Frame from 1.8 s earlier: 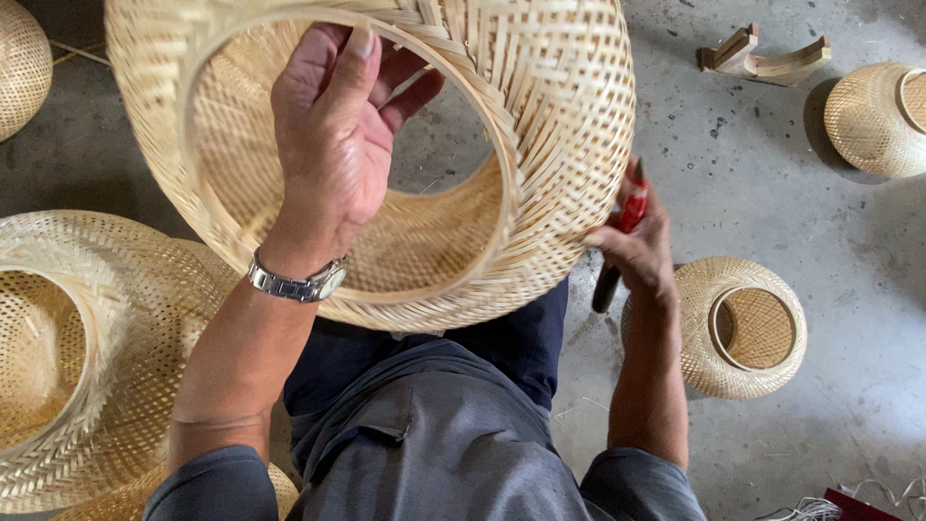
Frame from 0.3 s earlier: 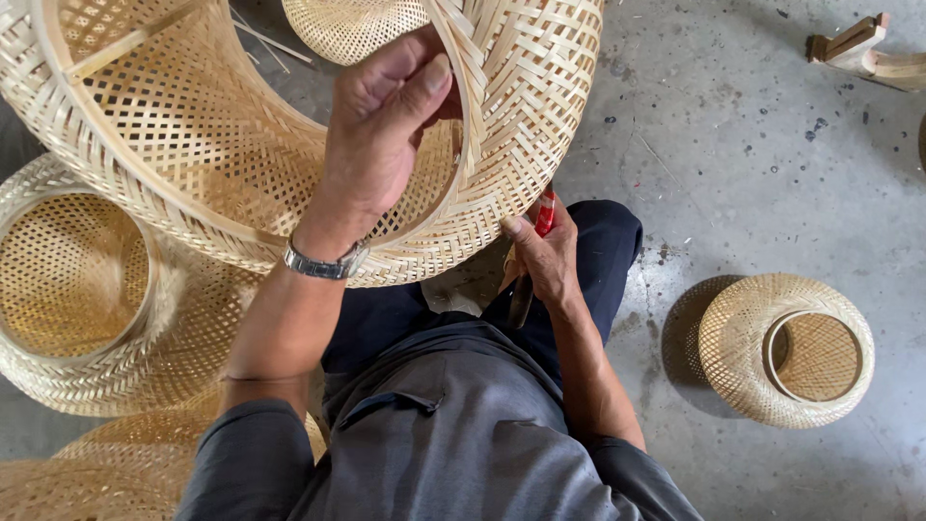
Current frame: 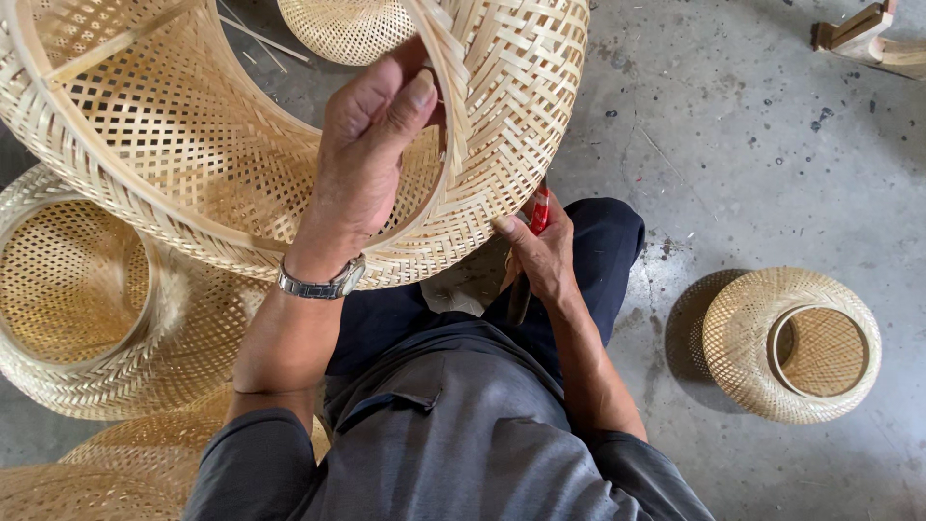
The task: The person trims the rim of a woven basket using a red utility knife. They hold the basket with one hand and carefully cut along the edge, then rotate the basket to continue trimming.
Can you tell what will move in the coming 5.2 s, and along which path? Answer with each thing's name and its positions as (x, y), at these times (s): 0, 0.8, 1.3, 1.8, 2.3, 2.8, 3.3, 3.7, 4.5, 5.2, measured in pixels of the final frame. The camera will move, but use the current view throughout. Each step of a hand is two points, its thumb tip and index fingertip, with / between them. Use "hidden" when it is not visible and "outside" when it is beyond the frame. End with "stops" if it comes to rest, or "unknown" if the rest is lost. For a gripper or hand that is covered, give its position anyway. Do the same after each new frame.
large woven bamboo basket: (282, 109) (274, 102) (283, 105) (394, 150) (414, 173) stops
red knife with long dark handle: (534, 236) (529, 234) (561, 250) (607, 271) (610, 287) (633, 276) (597, 283) (587, 273) (585, 264) (582, 260)
left hand: (430, 100)/(452, 69) (458, 145)/(451, 108) (451, 135)/(450, 96) (524, 197)/(535, 173) (541, 218)/(558, 195) (548, 229)/(541, 213) (546, 227)/(543, 215) (547, 236)/(546, 212) (550, 238)/(547, 215) (550, 235)/(543, 221)
right hand: (499, 220)/(514, 175) (488, 225)/(503, 179) (560, 211)/(546, 202) (578, 245)/(603, 203) (579, 262)/(620, 227) (624, 263)/(655, 232) (590, 289)/(616, 244) (565, 284)/(600, 237) (566, 280)/(600, 229) (565, 272)/(587, 244)

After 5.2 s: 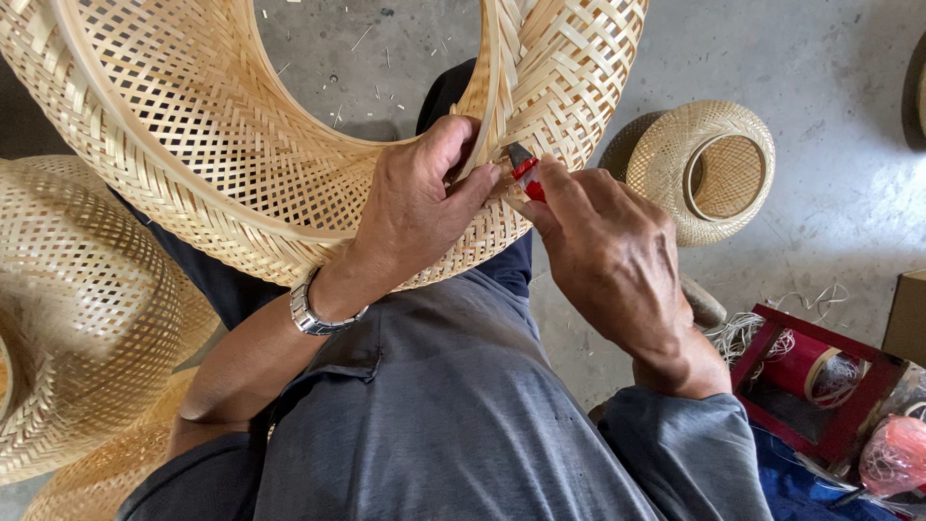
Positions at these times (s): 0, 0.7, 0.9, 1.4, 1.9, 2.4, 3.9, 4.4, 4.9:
red knife with long dark handle: (538, 188) (534, 188) (532, 186) (539, 197) (544, 185) (549, 185) (580, 205) (582, 207) (548, 203)
left hand: (496, 163)/(486, 146) (498, 161)/(487, 147) (498, 160)/(483, 147) (506, 163)/(487, 154) (501, 163)/(477, 156) (502, 164)/(487, 152) (506, 175)/(490, 163) (509, 168)/(486, 182) (501, 167)/(481, 176)
right hand: (520, 205)/(541, 169) (516, 210)/(539, 164) (519, 210)/(542, 162) (521, 220)/(542, 170) (537, 208)/(543, 165) (542, 195)/(540, 172) (583, 216)/(559, 169) (538, 227)/(550, 177) (537, 231)/(543, 181)

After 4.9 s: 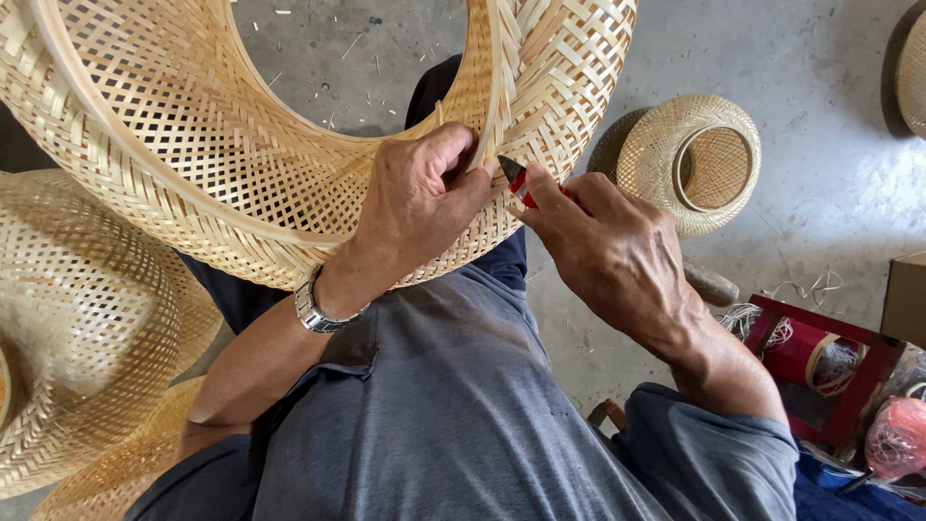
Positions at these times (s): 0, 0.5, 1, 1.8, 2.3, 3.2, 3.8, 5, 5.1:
large woven bamboo basket: (298, 113) (301, 113) (300, 116) (299, 119) (296, 115) (293, 108) (292, 111) (312, 83) (314, 83)
red knife with long dark handle: (538, 195) (542, 194) (539, 183) (528, 184) (503, 201) (522, 205) (531, 193) (518, 218) (512, 218)
left hand: (490, 163)/(471, 172) (488, 163)/(467, 179) (489, 159)/(464, 173) (487, 155)/(481, 163) (478, 159)/(479, 160) (472, 159)/(465, 159) (465, 174)/(467, 157) (468, 148)/(459, 125) (468, 149)/(455, 141)
right hand: (529, 224)/(532, 174) (529, 221)/(540, 170) (534, 203)/(532, 168) (517, 210)/(525, 159) (503, 226)/(506, 174) (514, 219)/(531, 163) (486, 196)/(497, 144) (473, 211)/(532, 149) (467, 217)/(524, 154)

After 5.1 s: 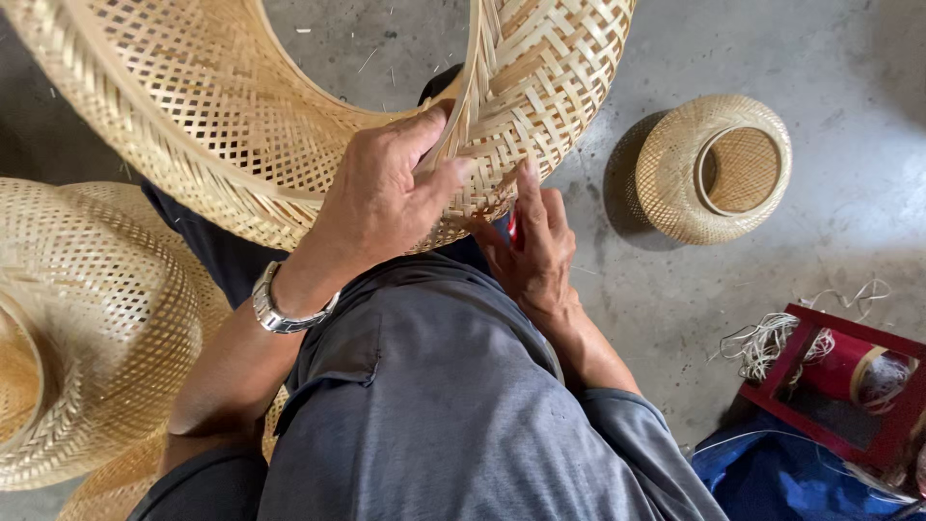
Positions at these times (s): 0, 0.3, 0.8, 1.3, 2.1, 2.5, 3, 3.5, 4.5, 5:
large woven bamboo basket: (315, 90) (311, 91) (308, 107) (307, 109) (304, 106) (309, 103) (299, 100) (311, 91) (325, 90) (318, 89)
red knife with long dark handle: (515, 226) (517, 233) (515, 230) (510, 216) (519, 187) (523, 206) (588, 199) (595, 199) (593, 200) (590, 206)
left hand: (469, 157)/(456, 148) (470, 149)/(460, 142) (464, 174)/(461, 141) (465, 180)/(462, 134) (461, 171)/(467, 140) (469, 174)/(467, 154) (465, 175)/(462, 141) (473, 171)/(465, 149) (468, 169)/(463, 144) (479, 156)/(463, 160)
right hand: (471, 223)/(528, 162) (478, 231)/(525, 164) (497, 238)/(521, 188) (489, 227)/(517, 193) (517, 198)/(546, 207) (516, 220)/(538, 216) (565, 186)/(583, 164) (538, 176)/(601, 135) (544, 173)/(604, 129) (537, 186)/(596, 140)

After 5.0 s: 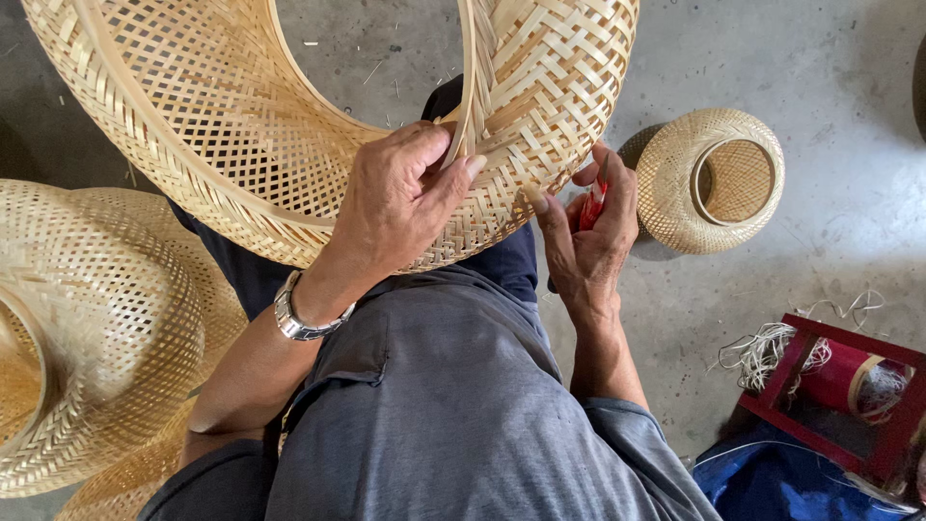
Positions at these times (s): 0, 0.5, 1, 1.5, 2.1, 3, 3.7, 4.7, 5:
red knife with long dark handle: (590, 210) (595, 214) (542, 244) (542, 239) (540, 240) (583, 233) (547, 214) (552, 206) (546, 201)
left hand: (483, 163)/(467, 167) (481, 169)/(468, 151) (482, 177)/(483, 148) (477, 183)/(482, 153) (477, 175)/(485, 131) (475, 172)/(486, 97) (490, 178)/(490, 100) (491, 184)/(497, 115) (489, 186)/(488, 106)
right hand: (538, 192)/(595, 147) (585, 217)/(608, 169) (521, 247)/(534, 213) (517, 248)/(531, 217) (520, 240)/(530, 214) (568, 225)/(588, 190) (532, 235)/(541, 184) (531, 228)/(532, 175) (527, 231)/(531, 170)

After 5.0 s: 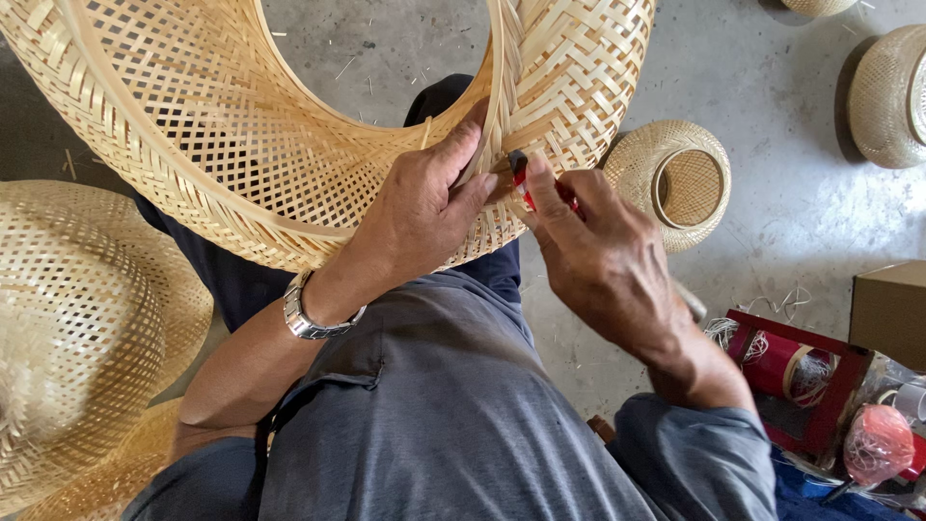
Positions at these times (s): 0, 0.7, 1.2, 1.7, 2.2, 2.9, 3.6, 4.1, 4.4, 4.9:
red knife with long dark handle: (544, 194) (535, 188) (535, 192) (543, 182) (544, 167) (578, 182) (568, 203) (642, 271) (666, 271) (664, 270)
left hand: (487, 180)/(485, 103) (478, 167)/(498, 113) (484, 166)/(504, 131) (493, 167)/(510, 144) (497, 161)/(496, 168) (492, 162)/(498, 156) (491, 171)/(492, 155) (500, 168)/(494, 171) (500, 174)/(499, 161) (501, 178)/(502, 161)
right hand: (525, 224)/(530, 163) (534, 213)/(526, 154) (536, 216)/(527, 168) (571, 202)/(541, 160) (586, 183)/(578, 183) (552, 200)/(538, 158) (563, 214)/(530, 173) (556, 196)/(549, 161) (574, 209)/(552, 162) (566, 226)/(549, 173)

